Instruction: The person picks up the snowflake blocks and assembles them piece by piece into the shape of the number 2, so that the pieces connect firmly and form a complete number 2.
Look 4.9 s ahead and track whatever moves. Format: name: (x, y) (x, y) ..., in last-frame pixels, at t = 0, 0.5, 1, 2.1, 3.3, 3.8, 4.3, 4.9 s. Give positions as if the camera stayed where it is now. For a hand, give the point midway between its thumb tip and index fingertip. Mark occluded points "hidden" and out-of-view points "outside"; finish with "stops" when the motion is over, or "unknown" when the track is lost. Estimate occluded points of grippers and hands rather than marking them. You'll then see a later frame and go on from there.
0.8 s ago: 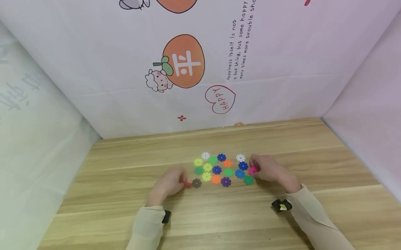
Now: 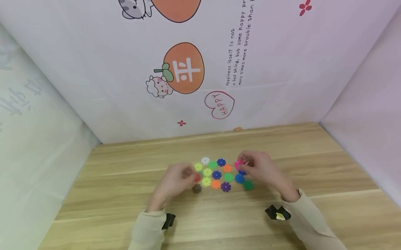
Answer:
red snowflake block: (197, 178) (209, 167) (211, 169) (212, 170) (209, 171) (205, 169) stops
pink snowflake block: (239, 165) (222, 166) (219, 165) (217, 167) (217, 169) (213, 167) stops
left hand: (202, 177) (213, 165) (215, 169) (217, 165) (224, 170) (219, 168) stops
right hand: (241, 167) (224, 168) (222, 167) (222, 167) (223, 167) (233, 168) (246, 182) (252, 187)

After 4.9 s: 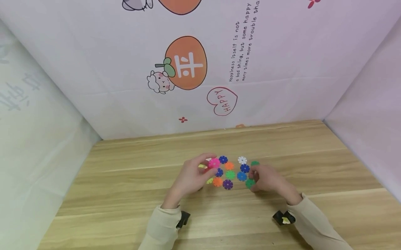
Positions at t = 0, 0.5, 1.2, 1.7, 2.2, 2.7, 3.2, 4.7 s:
pink snowflake block: (214, 163) (215, 164) (215, 168) (216, 170) (214, 172) (214, 168) (215, 168) (216, 172)
dark green snowflake block: (250, 183) (249, 183) (228, 165) (226, 167) stops
left hand: (221, 164) (222, 164) (222, 167) (222, 168) (224, 172) (222, 167) (223, 167) (229, 170)
right hand: (255, 186) (254, 182) (234, 164) (231, 167) (229, 169) (230, 169) (230, 168) (228, 165)

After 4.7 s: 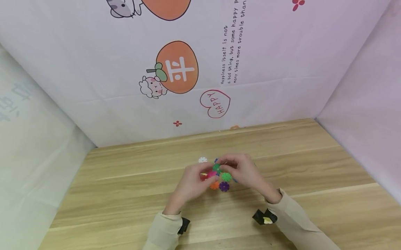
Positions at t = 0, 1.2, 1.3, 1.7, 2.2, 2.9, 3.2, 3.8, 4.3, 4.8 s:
dark green snowflake block: hidden (249, 164) (250, 164) (250, 164) (249, 164) (225, 163) (222, 164) (221, 167) (220, 166) (220, 163)
right hand: (222, 167) (249, 163) (251, 165) (254, 166) (253, 164) (228, 165) (225, 168) (224, 171) (222, 169) (221, 166)

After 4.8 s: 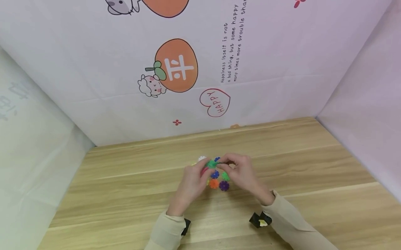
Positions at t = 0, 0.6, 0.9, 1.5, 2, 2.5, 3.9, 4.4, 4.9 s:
red snowflake block: hidden (210, 190) (206, 190) (202, 192) stops
pink snowflake block: (204, 171) (210, 181) (206, 183) (203, 184) (202, 183) (202, 184) (202, 183) (202, 185) (202, 186)
dark green snowflake block: (220, 163) (215, 165) (214, 166) (210, 167) stops
dark blue snowflake block: hidden hidden hidden hidden hidden (240, 169) (228, 161) (222, 167) (222, 169)
right hand: (221, 166) (221, 164) (220, 166) (224, 163) (238, 166) (244, 167) (233, 160) (227, 164) (227, 165)

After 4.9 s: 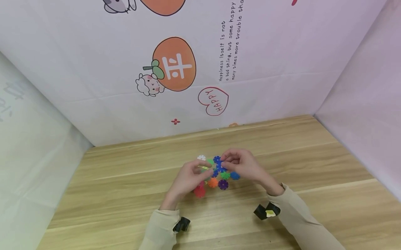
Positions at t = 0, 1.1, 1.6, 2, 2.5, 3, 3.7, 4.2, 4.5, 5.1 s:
red snowflake block: (199, 192) (210, 195) (214, 195) (214, 196) (213, 199) (215, 201) stops
pink snowflake block: (201, 185) (208, 189) (212, 190) (212, 190) (210, 193) stops
dark blue snowflake block: (221, 167) (218, 166) (217, 168) (216, 167) (214, 168) (213, 167) (213, 167) (213, 168) stops
light blue snowflake block: (235, 176) (235, 176) (235, 176) (235, 176) (235, 176) (235, 176) (235, 176) (235, 175) (235, 174) (230, 165)
left hand: (216, 169) (220, 172) (223, 173) (223, 172) (221, 167) stops
right hand: (226, 163) (223, 163) (222, 166) (221, 165) (221, 165) (228, 161) (237, 172) (237, 176) (238, 176) (234, 164)

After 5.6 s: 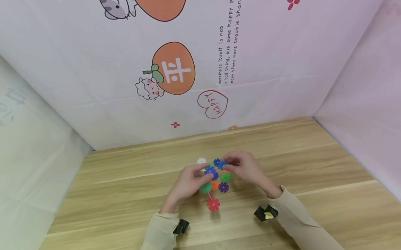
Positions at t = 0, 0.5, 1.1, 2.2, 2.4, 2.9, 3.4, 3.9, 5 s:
light blue snowflake block: (222, 165) (220, 169) (221, 167) (220, 167) (220, 167) (217, 169) (216, 173) (214, 170) (212, 170)
right hand: (226, 166) (222, 170) (224, 169) (223, 168) (224, 168) (221, 170) (219, 173) (227, 162) (238, 163)

